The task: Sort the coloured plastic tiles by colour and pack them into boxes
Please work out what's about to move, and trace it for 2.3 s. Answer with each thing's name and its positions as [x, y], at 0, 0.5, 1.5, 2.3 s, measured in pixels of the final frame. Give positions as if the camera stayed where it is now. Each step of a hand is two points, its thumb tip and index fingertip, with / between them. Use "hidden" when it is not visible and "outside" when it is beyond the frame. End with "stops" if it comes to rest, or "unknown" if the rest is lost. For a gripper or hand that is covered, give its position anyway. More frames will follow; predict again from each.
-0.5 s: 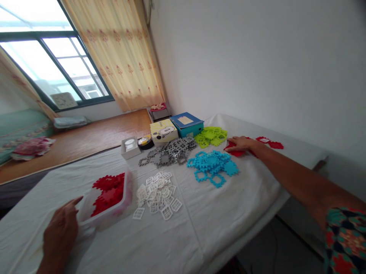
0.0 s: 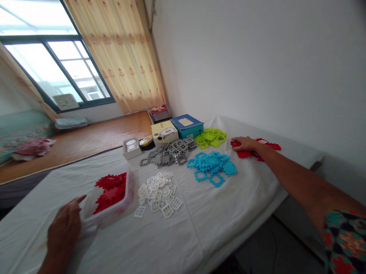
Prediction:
handful of red tiles: [241, 148] [242, 147] [192, 137] [107, 193]
left hand: [76, 203]/[85, 196] [77, 204]/[86, 197] [80, 205]/[93, 196] [81, 205]/[94, 195]
right hand: [233, 149]/[231, 140] [233, 147]/[234, 139] [184, 140]/[186, 131] [100, 188]/[108, 186]

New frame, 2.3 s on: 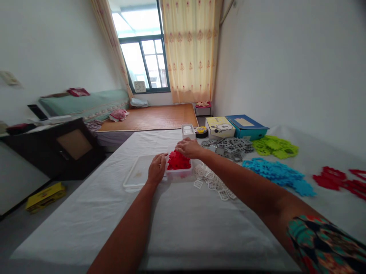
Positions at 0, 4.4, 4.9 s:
handful of red tiles: [359, 174] [305, 144] [182, 148]
right hand: [175, 151]/[177, 152] [295, 146]/[302, 143] [176, 149]/[181, 149]

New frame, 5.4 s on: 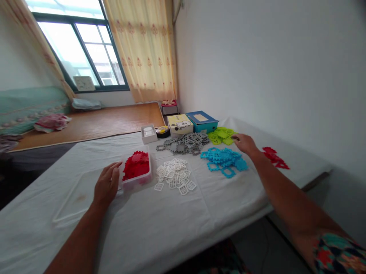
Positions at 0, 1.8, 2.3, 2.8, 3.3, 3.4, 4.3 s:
handful of red tiles: [271, 155] [261, 149] [258, 145] [256, 146] [254, 147] [255, 141] [134, 150]
right hand: [231, 141]/[227, 138] [255, 152]/[259, 145] [255, 148]/[255, 141] unknown

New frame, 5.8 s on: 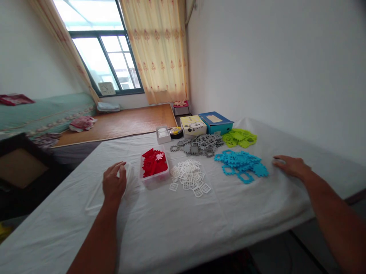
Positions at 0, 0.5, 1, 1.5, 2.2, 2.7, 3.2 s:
clear plastic lid: [103, 190] [103, 190] [98, 192] [116, 152] [152, 160] [151, 162] [154, 161]
left hand: [122, 167]/[126, 163] [125, 170]/[127, 164] [115, 184]/[116, 183] [96, 159]/[98, 159] [135, 165]/[135, 163] [139, 168]/[136, 164] [139, 166]/[138, 162]
right hand: [271, 160]/[275, 159] [216, 150]/[214, 148] [165, 159]/[161, 151] [173, 154]/[169, 150] [165, 155]/[163, 149] [165, 156]/[166, 149] [164, 158]/[165, 152]

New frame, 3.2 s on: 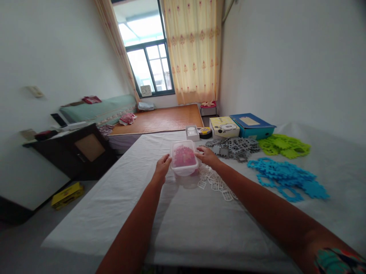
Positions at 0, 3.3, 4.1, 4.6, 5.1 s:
clear plastic container: [186, 165] [251, 150] outside outside outside
clear plastic lid: [185, 155] [254, 141] outside outside outside
left hand: [173, 157]/[171, 154] [184, 157]/[185, 154] [191, 156]/[189, 157] [188, 156]/[186, 157] [182, 155]/[183, 154]
right hand: [194, 154]/[195, 148] [270, 147]/[261, 141] outside unknown

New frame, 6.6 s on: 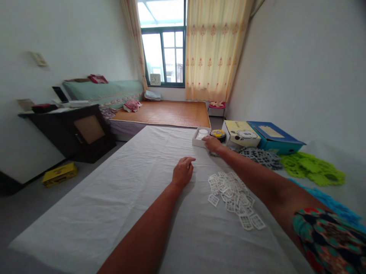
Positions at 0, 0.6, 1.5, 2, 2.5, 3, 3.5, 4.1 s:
white cardboard box: [201, 139] [193, 192] [197, 200] [196, 194] [192, 190] [194, 190] stops
white moulded box insert: [201, 135] [192, 188] [202, 190] [226, 167] [227, 175] stops
bunch of blue tiles: [326, 199] [326, 199] [326, 199] [326, 199] [326, 199] [326, 199] [311, 203] [308, 203]
left hand: [190, 164]/[196, 159] [182, 156]/[182, 154] [193, 163]/[193, 166] stops
right hand: [206, 144]/[202, 141] [211, 212]/[208, 212] [201, 176]/[201, 163] [227, 157]/[227, 150] [254, 166]/[250, 160] [311, 202]/[301, 178] [305, 204]/[289, 182] [308, 202]/[287, 180]

